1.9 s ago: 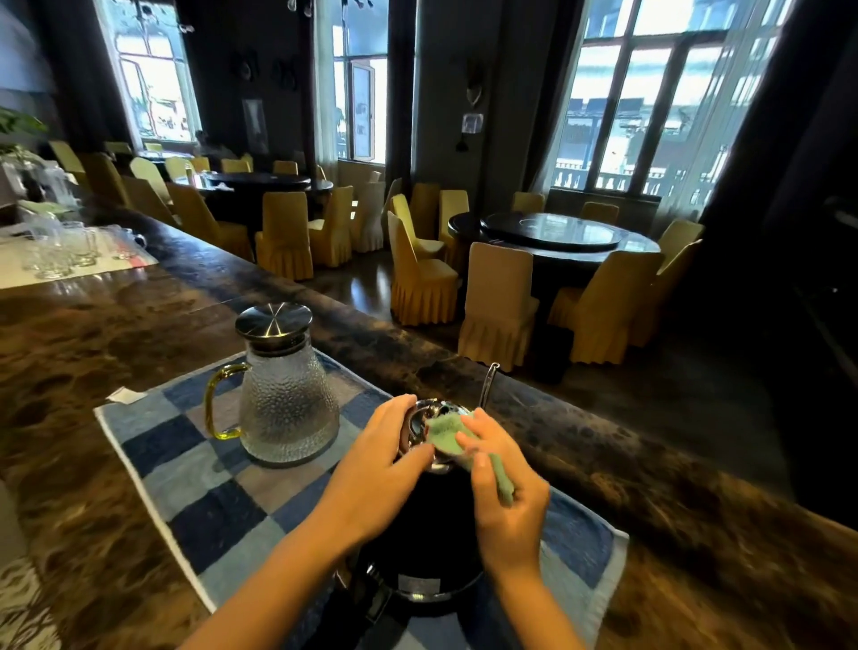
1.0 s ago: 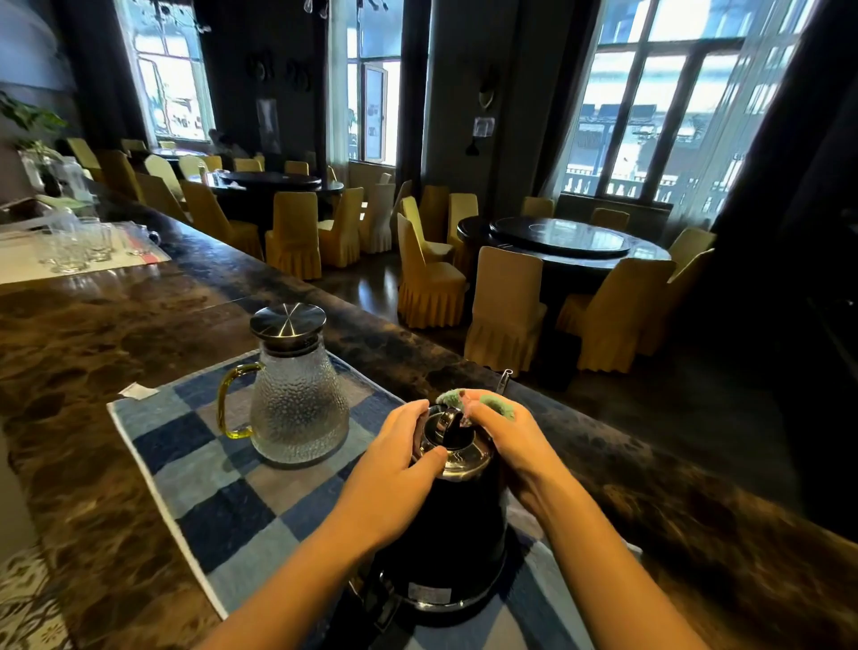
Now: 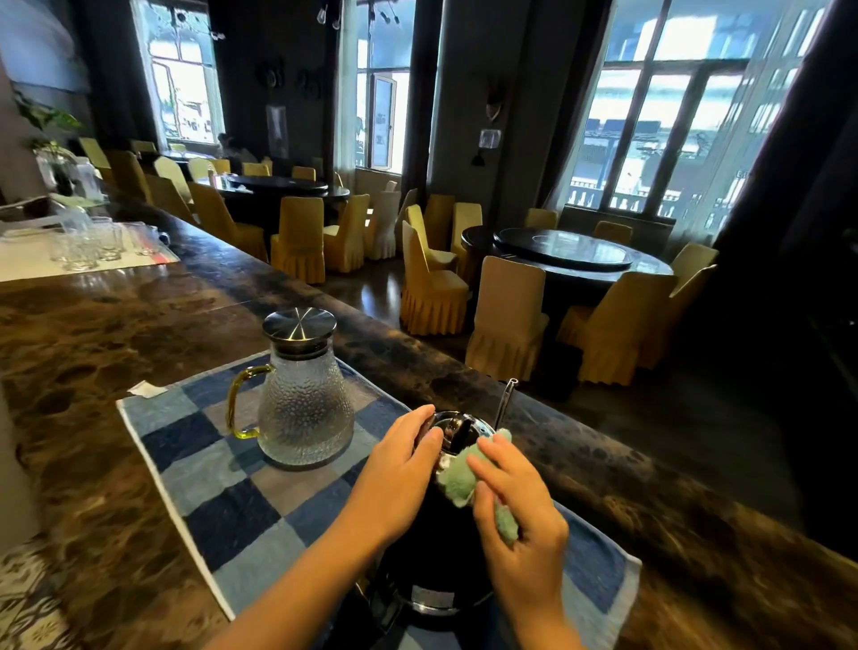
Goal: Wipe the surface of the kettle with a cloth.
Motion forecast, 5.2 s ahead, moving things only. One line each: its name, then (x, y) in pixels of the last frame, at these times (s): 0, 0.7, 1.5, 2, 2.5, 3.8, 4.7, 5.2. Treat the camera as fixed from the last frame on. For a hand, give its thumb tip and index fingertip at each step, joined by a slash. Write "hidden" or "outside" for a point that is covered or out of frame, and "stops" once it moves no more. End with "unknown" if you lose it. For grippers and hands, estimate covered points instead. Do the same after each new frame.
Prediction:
green and pink cloth: (469, 476) (485, 447) (447, 419) (463, 406) (477, 448) (502, 438) (494, 428) (504, 430)
left hand: (435, 422)/(433, 393) (445, 431)/(434, 396) (420, 391)/(444, 398) (433, 400)/(460, 398) (439, 436)/(425, 397) (476, 448)/(458, 424) (505, 470)/(456, 427) (508, 471)/(460, 429)
right hand: (479, 480)/(471, 450) (451, 476)/(441, 459) (408, 407)/(414, 435) (447, 381)/(430, 411) (478, 455)/(469, 422) (501, 460)/(485, 426) (512, 387)/(476, 410) (521, 404)/(474, 419)

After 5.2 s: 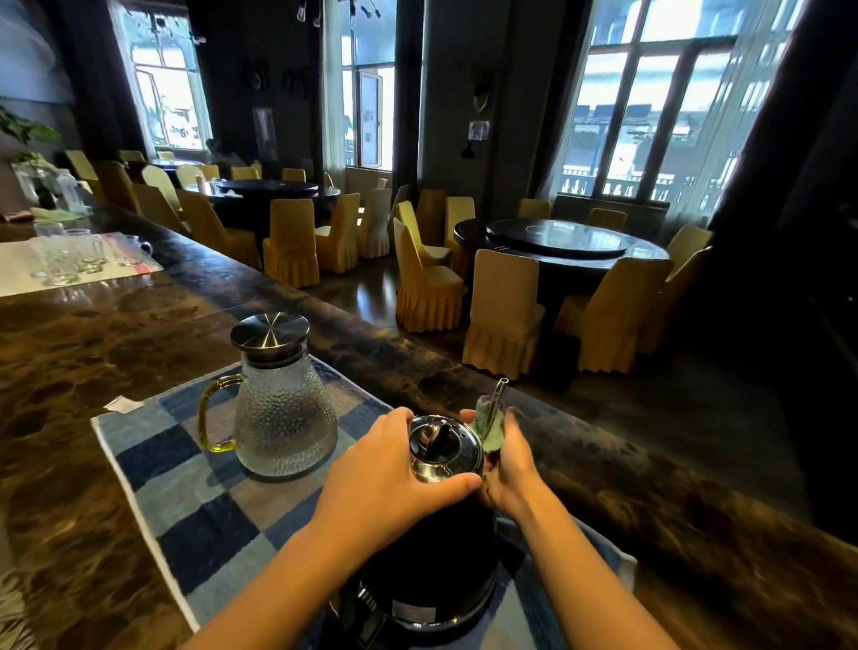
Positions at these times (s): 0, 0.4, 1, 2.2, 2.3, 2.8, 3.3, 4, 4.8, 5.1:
green and pink cloth: (489, 429) (488, 460) (494, 485) (488, 399) (485, 401) (492, 451) (502, 394) (511, 533) (469, 538) (455, 498)
left hand: (484, 477)/(435, 433) (485, 478)/(435, 435) (484, 474)/(435, 436) (485, 474)/(433, 423) (485, 473)/(435, 424) (483, 473)/(433, 431) (485, 476)/(435, 431) (482, 474)/(429, 437) (462, 439)/(425, 421) (460, 440)/(424, 423)
right hand: (506, 401)/(459, 419) (493, 458)/(471, 444) (512, 483)/(478, 490) (490, 386)/(488, 383) (486, 392)/(484, 391) (466, 472)/(462, 458) (504, 380)/(505, 375) (571, 470)/(497, 451) (498, 498)/(478, 465) (493, 456)/(474, 421)

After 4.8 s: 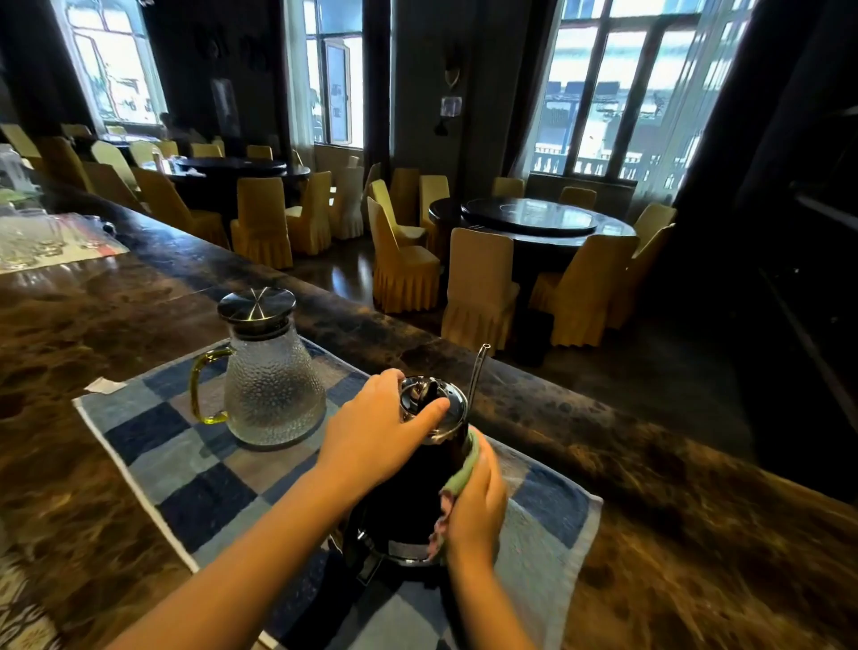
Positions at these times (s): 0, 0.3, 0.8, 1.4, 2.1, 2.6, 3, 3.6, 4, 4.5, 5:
green and pink cloth: (456, 485) (443, 449) (447, 434) (449, 464) (442, 480) (349, 478) (338, 500) (331, 552) (330, 558) (322, 549) (318, 531)
left hand: (448, 395)/(413, 383) (446, 396)/(412, 384) (446, 397)/(410, 382) (445, 396)/(409, 391) (435, 411)/(403, 375) (410, 417)/(414, 374) (404, 422)/(408, 374) stops
right hand: (481, 449)/(462, 421) (476, 409)/(458, 381) (473, 405)/(456, 387) (475, 420)/(450, 404) (439, 489)/(464, 457) (358, 494)/(364, 436) (385, 473)/(366, 461) (351, 535)/(368, 510) (332, 543)/(368, 507) (329, 532)/(336, 516) (333, 503)/(371, 476)

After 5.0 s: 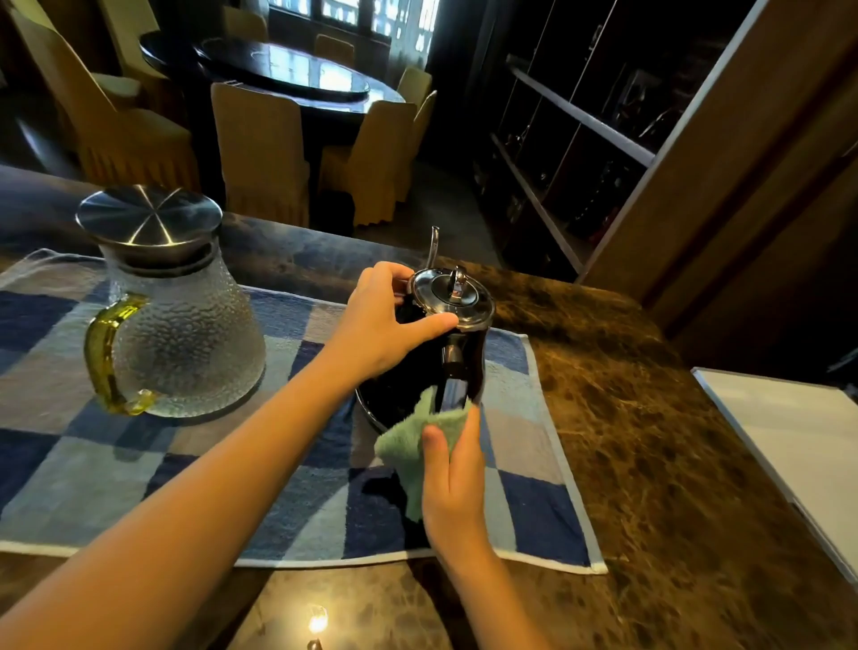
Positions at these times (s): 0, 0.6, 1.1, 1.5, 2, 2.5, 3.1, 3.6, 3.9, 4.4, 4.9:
green and pink cloth: (416, 446) (514, 362) (353, 338) (291, 279) (406, 316) (405, 281) (427, 274) (391, 323) (386, 349) (396, 334) (548, 240)
left hand: (453, 317)/(415, 270) (419, 267)/(409, 242) (334, 315)/(371, 305) (317, 280)/(333, 297) (393, 289)/(421, 297) (394, 255)/(436, 279) (418, 267)/(446, 280) (413, 321)/(422, 318) (422, 356)/(405, 342) (398, 306)/(433, 312) (563, 166)/(584, 166)
right hand: (425, 416)/(437, 378) (591, 320)/(511, 305) (350, 297)/(305, 283) (418, 265)/(408, 272) (429, 268)/(415, 257) (449, 271)/(447, 236) (451, 273)/(446, 237) (455, 272)/(449, 238) (454, 271)/(449, 238) (436, 258)/(438, 220) (587, 243)/(547, 226)

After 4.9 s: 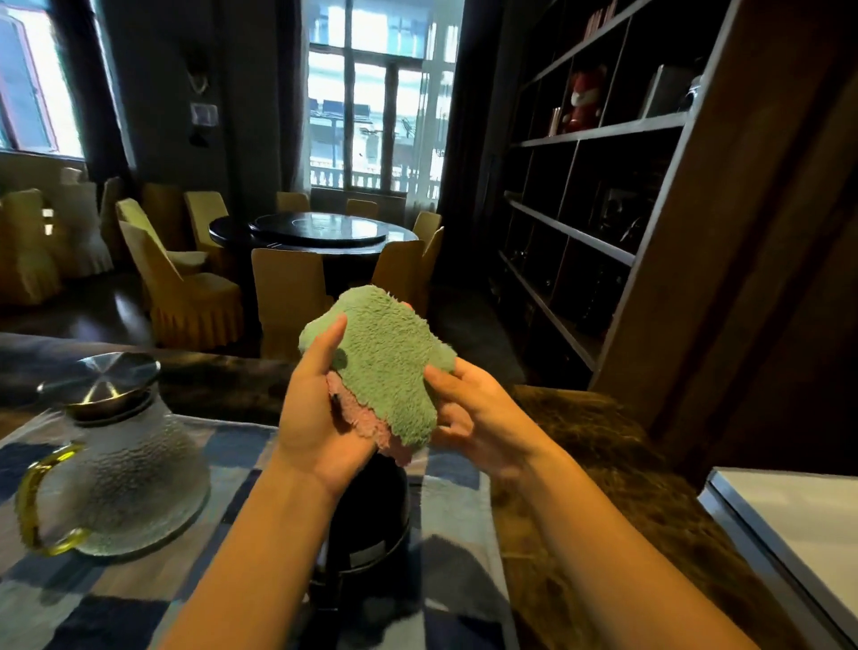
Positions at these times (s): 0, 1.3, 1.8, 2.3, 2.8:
green and pink cloth: (379, 369) (631, 622) (638, 619) (649, 639) (643, 636)
left hand: (353, 317)/(402, 308) (609, 642)/(601, 623) (584, 558)/(586, 565) outside outside/(595, 569)
right hand: (418, 366)/(399, 354) outside/(684, 643) (684, 569)/(677, 574) outside outside/(649, 582)

